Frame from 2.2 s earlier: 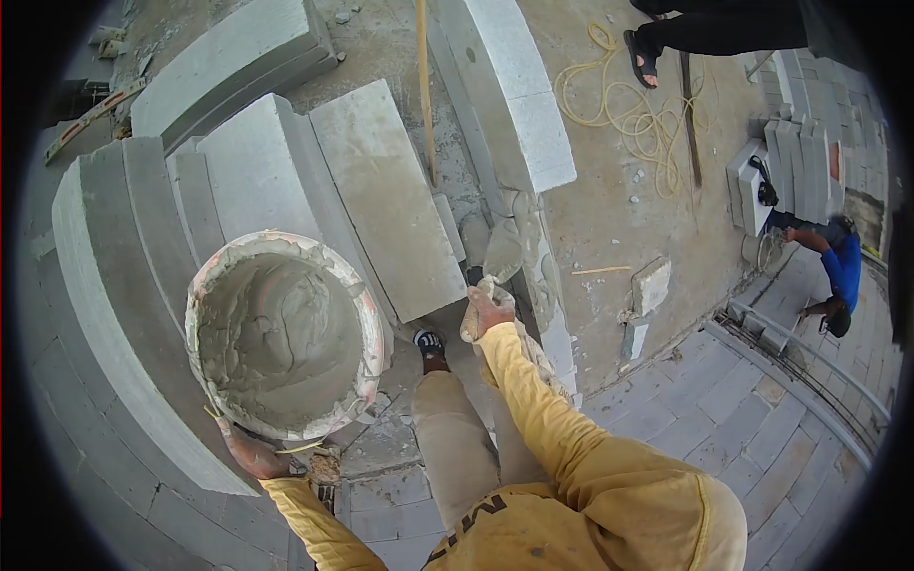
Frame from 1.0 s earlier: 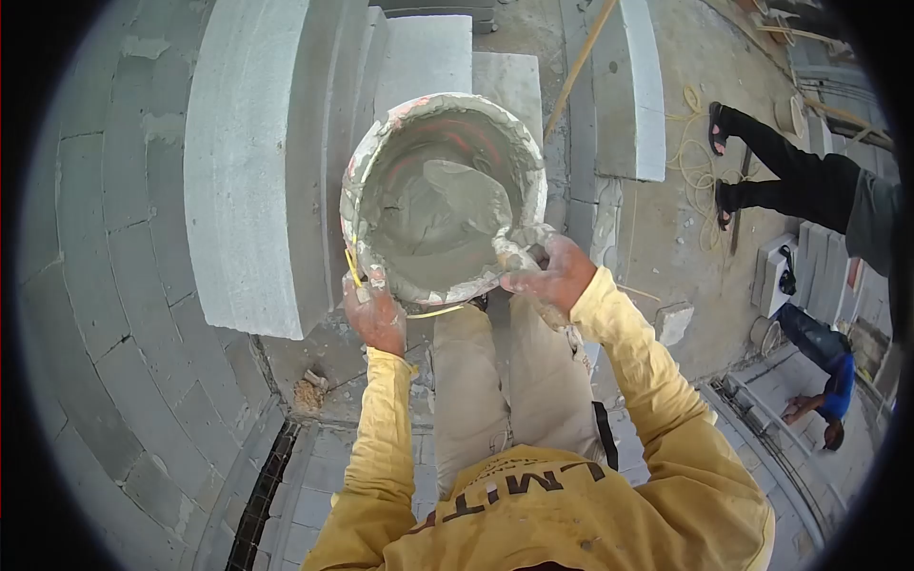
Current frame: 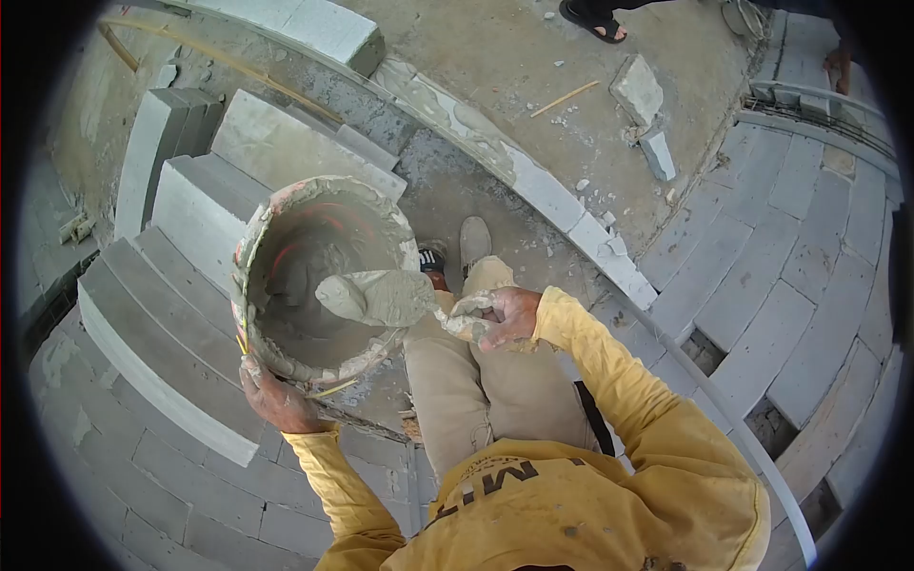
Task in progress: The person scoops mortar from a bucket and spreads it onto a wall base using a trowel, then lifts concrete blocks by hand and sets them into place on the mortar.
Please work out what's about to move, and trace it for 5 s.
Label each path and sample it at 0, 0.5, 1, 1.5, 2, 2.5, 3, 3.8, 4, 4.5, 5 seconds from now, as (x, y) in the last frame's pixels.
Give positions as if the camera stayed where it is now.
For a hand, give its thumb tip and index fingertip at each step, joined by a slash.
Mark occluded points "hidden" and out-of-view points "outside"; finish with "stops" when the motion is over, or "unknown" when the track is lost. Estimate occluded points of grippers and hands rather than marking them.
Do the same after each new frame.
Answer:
mortar bucket with yellow handle: (326, 283) (295, 291) (252, 284) (276, 282) (408, 327) (501, 350) (538, 336) (554, 320) (537, 299) (506, 282) (496, 276)
trowel with wooden handle: (393, 300) (549, 260) (554, 223) (488, 218) (531, 334) (602, 264) (549, 335) (522, 320) (539, 306) (620, 285) (562, 237)
left hand: (248, 364)/(260, 339) (245, 376)/(217, 350) (224, 345)/(208, 336) (239, 351)/(212, 330) (335, 366)/(328, 346) (475, 361)/(460, 369) (532, 342)/(517, 342) (541, 315)/(530, 318) (521, 295)/(511, 300) (489, 282)/(475, 282) (477, 266)/(468, 270)
right hand: (481, 349)/(453, 313) (543, 310)/(539, 292) (510, 227)/(523, 239) (459, 254)/(483, 249) (514, 392)/(519, 371) (593, 280)/(588, 277) (557, 372)/(560, 358) (534, 354)/(526, 333) (544, 347)/(543, 327) (589, 301)/(604, 302) (534, 259)/(553, 259)

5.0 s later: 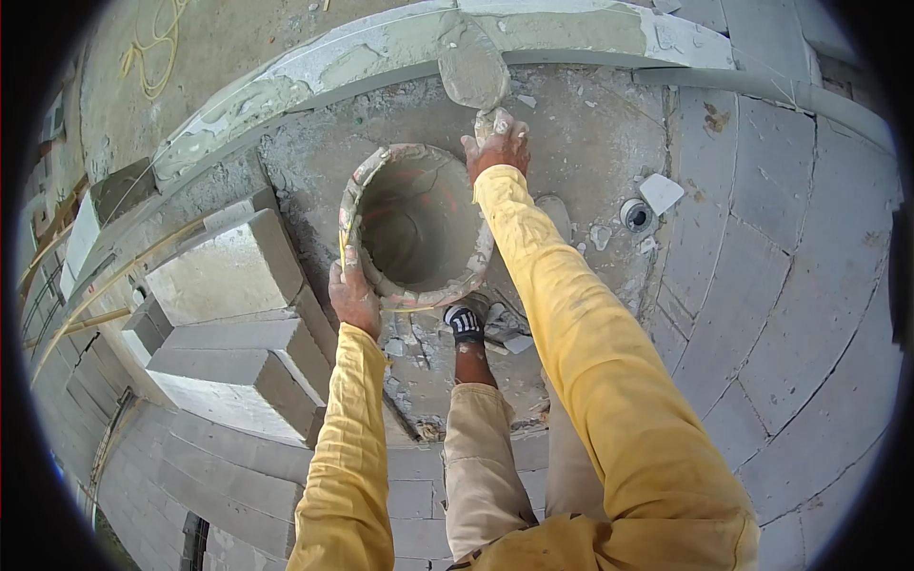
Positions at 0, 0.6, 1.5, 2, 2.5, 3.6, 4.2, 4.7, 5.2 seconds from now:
mortar bucket with yellow handle: (416, 227) (395, 241) (378, 252) (389, 248) (424, 235) (466, 211) (477, 208) (456, 218) (443, 225)
trowel with wooden handle: (474, 71) (432, 60) (574, 24) (428, 200) (428, 260) (694, 34) (629, 77) (691, 69) (555, 52)
left hand: (348, 252)/(364, 257) (344, 270)/(357, 274) (335, 284)/(348, 286) (377, 267)/(374, 273) (377, 259)/(375, 270) (406, 215)/(399, 226) (427, 216)/(423, 227) (403, 232)/(400, 233) (386, 244)/(387, 247)
right hand: (471, 143)/(502, 114) (397, 145)/(447, 108) (544, 104)/(586, 74) (456, 252)/(457, 221) (472, 283)/(459, 273) (702, 63)/(685, 66) (595, 124)/(631, 119) (647, 96)/(665, 102) (545, 128)/(577, 99)

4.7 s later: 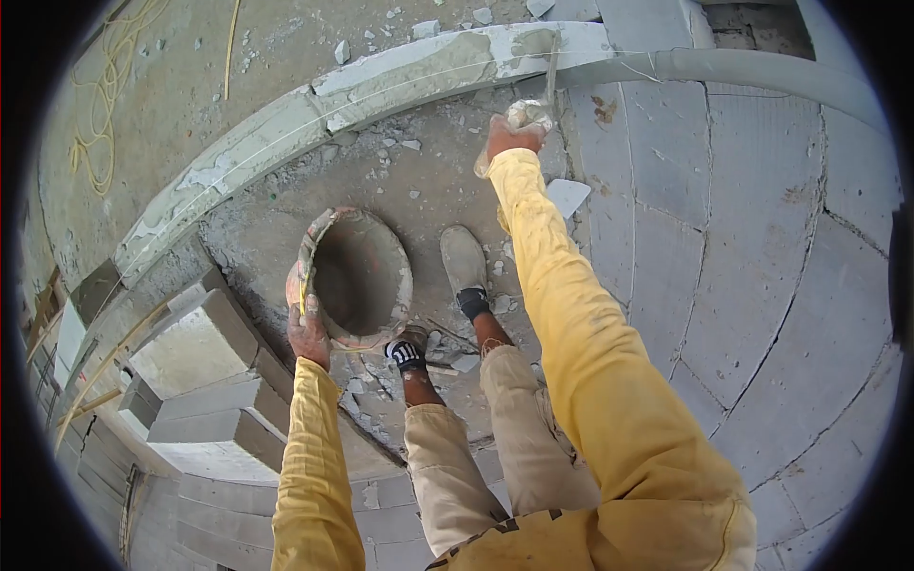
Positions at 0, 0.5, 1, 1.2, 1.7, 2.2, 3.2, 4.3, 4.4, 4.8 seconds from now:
mortar bucket with yellow handle: (351, 278) (344, 285) (343, 286) (339, 288) (328, 297) (304, 325) stops
trowel with wooden handle: (550, 74) (409, 104) (437, 71) (513, 61) (313, 253) (332, 329) (311, 331) stops
long gray concrete block: (223, 534) (223, 534) (223, 534) (223, 534) (223, 534) (223, 534) (223, 534) (255, 558) (260, 554) (267, 532)
left hand: (311, 299)/(313, 298) (299, 312)/(305, 312) (295, 318)/(300, 323) (288, 322)/(295, 326) (264, 337)/(270, 349) (265, 385)/(255, 383) (373, 562)/(391, 544) outside/(304, 569) outside/(301, 565) outside/(294, 557)
right hand: (496, 123)/(523, 119) (408, 182)/(434, 144) (469, 141)/(483, 109) (506, 134)/(535, 112) (346, 321)/(347, 292) (353, 352)/(364, 336) (255, 548)/(248, 529) outside/(253, 545) outside/(267, 541) (260, 513)/(280, 489)

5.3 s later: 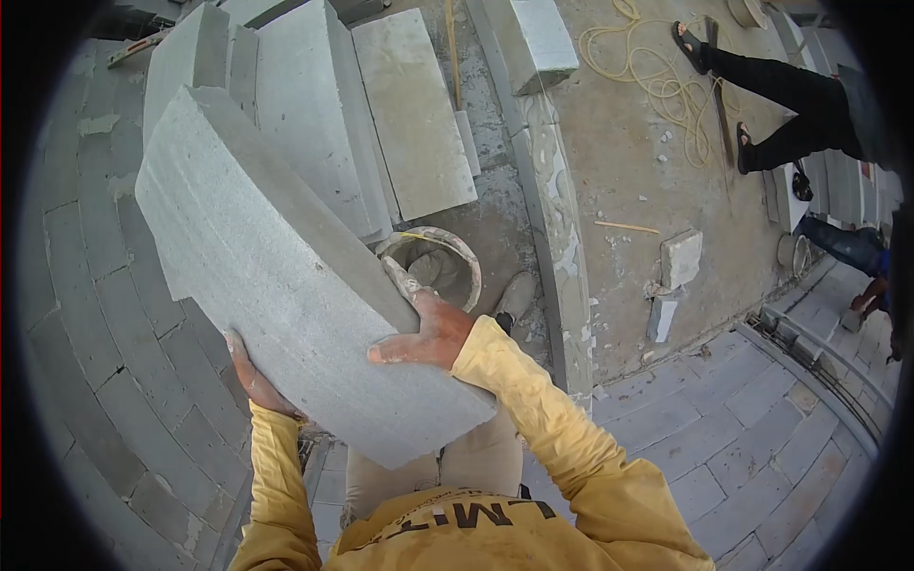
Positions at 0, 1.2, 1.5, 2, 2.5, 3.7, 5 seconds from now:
long gray concrete block: (300, 285) (658, 309) (665, 293) (648, 299) (621, 291) (591, 243) (588, 248)
left hand: (232, 331)/(256, 306) (619, 307)/(647, 303) (614, 291)/(628, 292) (544, 314)/(526, 301) (460, 392)/(434, 384) stops
right hand: (378, 361)/(406, 276) (654, 426)/(721, 355) (665, 390)/(717, 338) (648, 360)/(691, 321) (621, 331)/(658, 296) (584, 291)/(616, 260) (579, 295)/(610, 266)

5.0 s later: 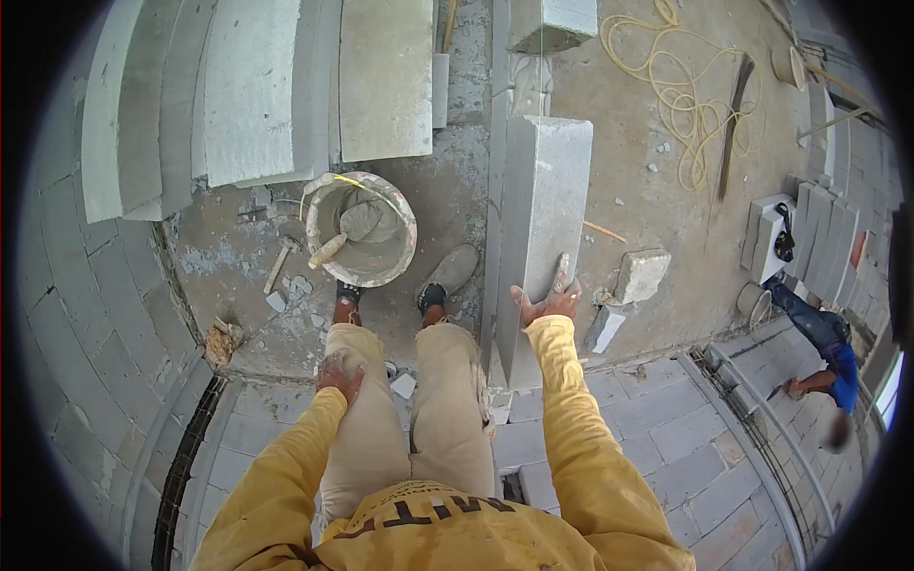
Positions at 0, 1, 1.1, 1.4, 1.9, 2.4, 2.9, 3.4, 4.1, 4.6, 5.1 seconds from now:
left hand: (365, 369)/(343, 351) (303, 350)/(293, 331) (297, 347)/(288, 327) (281, 337)/(273, 316) (273, 323)/(267, 305) (307, 330)/(294, 315) (466, 253)/(451, 255) (533, 254)/(508, 261) (532, 272)/(504, 278) (526, 284)/(493, 288) (523, 139)/(515, 163)
right hand: (519, 293)/(565, 269) (543, 269)/(561, 262) (520, 270)/(535, 260) (458, 270)/(467, 278) (377, 306)/(392, 302) (395, 299)/(426, 296) (601, 267)/(603, 264) (556, 281)/(550, 298) (565, 272)/(562, 295) (553, 282)/(544, 305) (552, 283)/(544, 302)

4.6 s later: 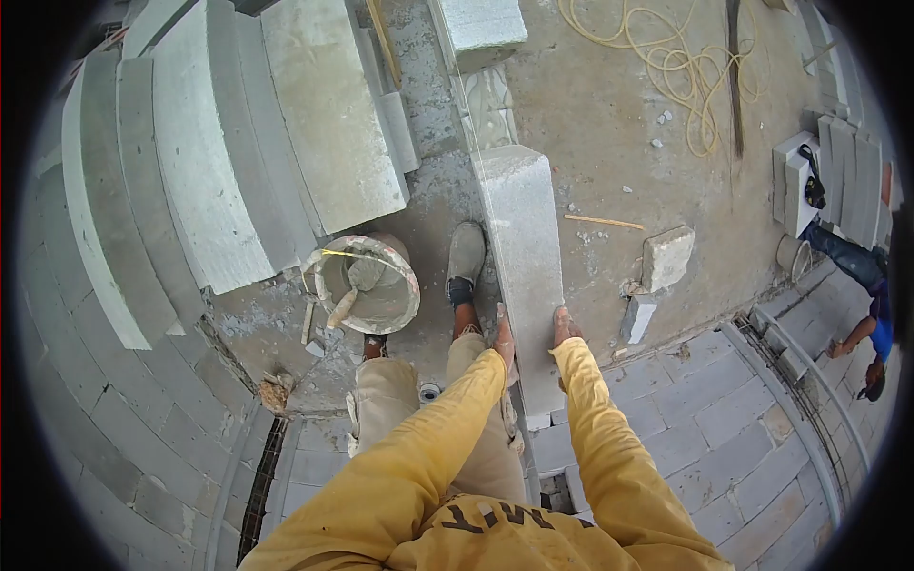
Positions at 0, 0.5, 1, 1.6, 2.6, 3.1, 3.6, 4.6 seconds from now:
long gray concrete block: (524, 268) (522, 271) (525, 270) (529, 270) (529, 266) (531, 272) (531, 279) (536, 290)
left hand: (523, 322)/(497, 323) (472, 194)/(480, 209) (476, 222)/(487, 232) unknown
right hand: (556, 309)/(554, 327) (556, 309)/(555, 323) (553, 309)/(552, 324) (554, 294)/(554, 306) (558, 287)/(557, 301) (556, 287)/(559, 302) (555, 287)/(560, 297) (557, 284)/(569, 296)

